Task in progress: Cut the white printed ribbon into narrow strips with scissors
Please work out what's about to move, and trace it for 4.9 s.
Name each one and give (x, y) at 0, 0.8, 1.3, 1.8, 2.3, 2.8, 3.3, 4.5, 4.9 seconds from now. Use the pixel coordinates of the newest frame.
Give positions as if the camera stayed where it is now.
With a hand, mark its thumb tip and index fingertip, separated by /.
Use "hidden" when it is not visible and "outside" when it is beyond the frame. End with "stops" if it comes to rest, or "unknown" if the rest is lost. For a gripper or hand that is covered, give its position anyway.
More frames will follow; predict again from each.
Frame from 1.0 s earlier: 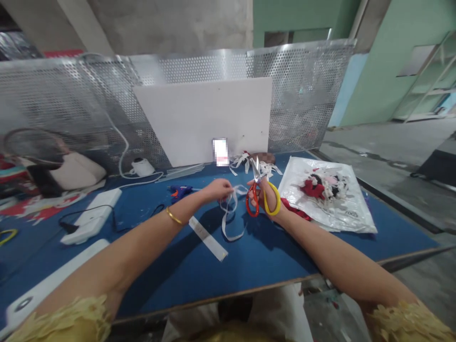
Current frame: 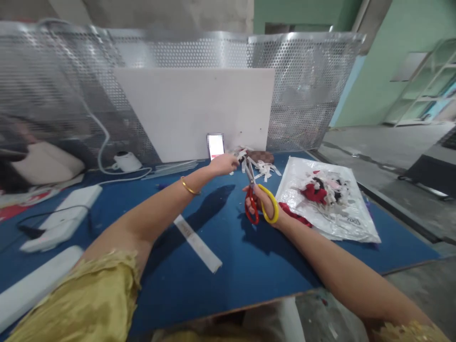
scissors with red and yellow handles: (257, 194) (244, 213) (233, 213) (240, 215) (215, 220) stops
wide white printed ribbon: (197, 243) (192, 251) (192, 235) (201, 233) (201, 241) (202, 230) (215, 208) (200, 225) (199, 237)
left hand: (234, 177)/(238, 175) (211, 261)/(206, 257) (207, 231)/(206, 231) (210, 229)/(208, 234) (212, 233)/(212, 232) (208, 227)/(210, 234) (202, 216)/(202, 227) (205, 224)/(204, 232) (208, 230)/(208, 240)
right hand: (255, 184)/(244, 190) (245, 216)/(245, 196) (224, 220)/(229, 202) (242, 221)/(242, 203) (220, 239)/(210, 228) (217, 218)/(218, 223) (240, 191)/(241, 194) (221, 219)/(214, 214) (214, 230)/(208, 233)

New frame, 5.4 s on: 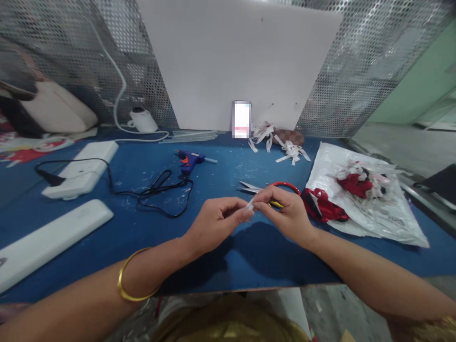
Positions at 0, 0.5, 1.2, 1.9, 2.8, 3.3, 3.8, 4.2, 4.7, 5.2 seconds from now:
left hand: (254, 213)/(251, 219) (249, 212)/(251, 218) (248, 213)/(253, 216) (246, 208)/(249, 212) (246, 205)/(250, 216) (249, 209)/(254, 217) (249, 213)/(256, 218) (251, 213)/(255, 220) (245, 207)/(244, 205) (247, 207)/(241, 212)
right hand: (256, 204)/(256, 206) (253, 207)/(255, 192) (251, 204)/(255, 207) (259, 196)/(261, 200) (252, 212)/(247, 215) (254, 207)/(251, 210) (252, 207)/(251, 202) (254, 208)/(250, 208) (261, 195)/(264, 203) (260, 197)/(264, 206)

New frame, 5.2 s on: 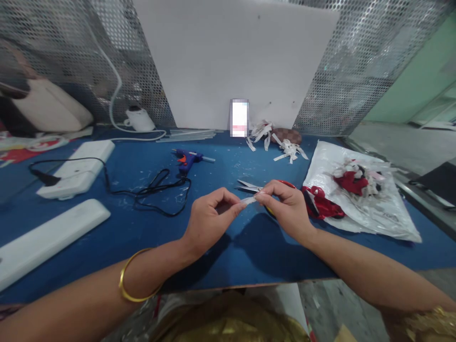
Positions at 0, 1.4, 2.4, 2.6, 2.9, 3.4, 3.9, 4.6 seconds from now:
wide white printed ribbon: (247, 201) (244, 208) (230, 235) (242, 208) (238, 206) (246, 202) (249, 199) (244, 199)
left hand: (245, 205)/(238, 210) (245, 205)/(244, 207) (252, 208)/(253, 207) (253, 210)/(252, 204) (252, 215)/(248, 197) (248, 206)/(248, 208) (245, 204)/(246, 209) (245, 201)/(251, 207)
right hand: (257, 195)/(261, 204) (246, 209)/(250, 214) (249, 203)/(248, 202) (252, 198)/(253, 202) (254, 196)/(258, 201) (255, 195)/(258, 201) (257, 194)/(260, 199) (247, 201)/(247, 202)

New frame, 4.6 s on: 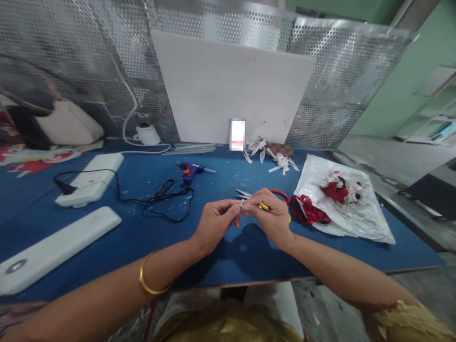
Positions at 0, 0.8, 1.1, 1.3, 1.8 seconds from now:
wide white printed ribbon: (242, 204) (250, 194) (248, 198) (244, 204) (241, 209)
left hand: (243, 206)/(248, 211) (252, 198)/(252, 198) (248, 203)/(249, 199) stops
right hand: (244, 206)/(245, 207) (255, 191)/(256, 196) (251, 195)/(251, 199) stops

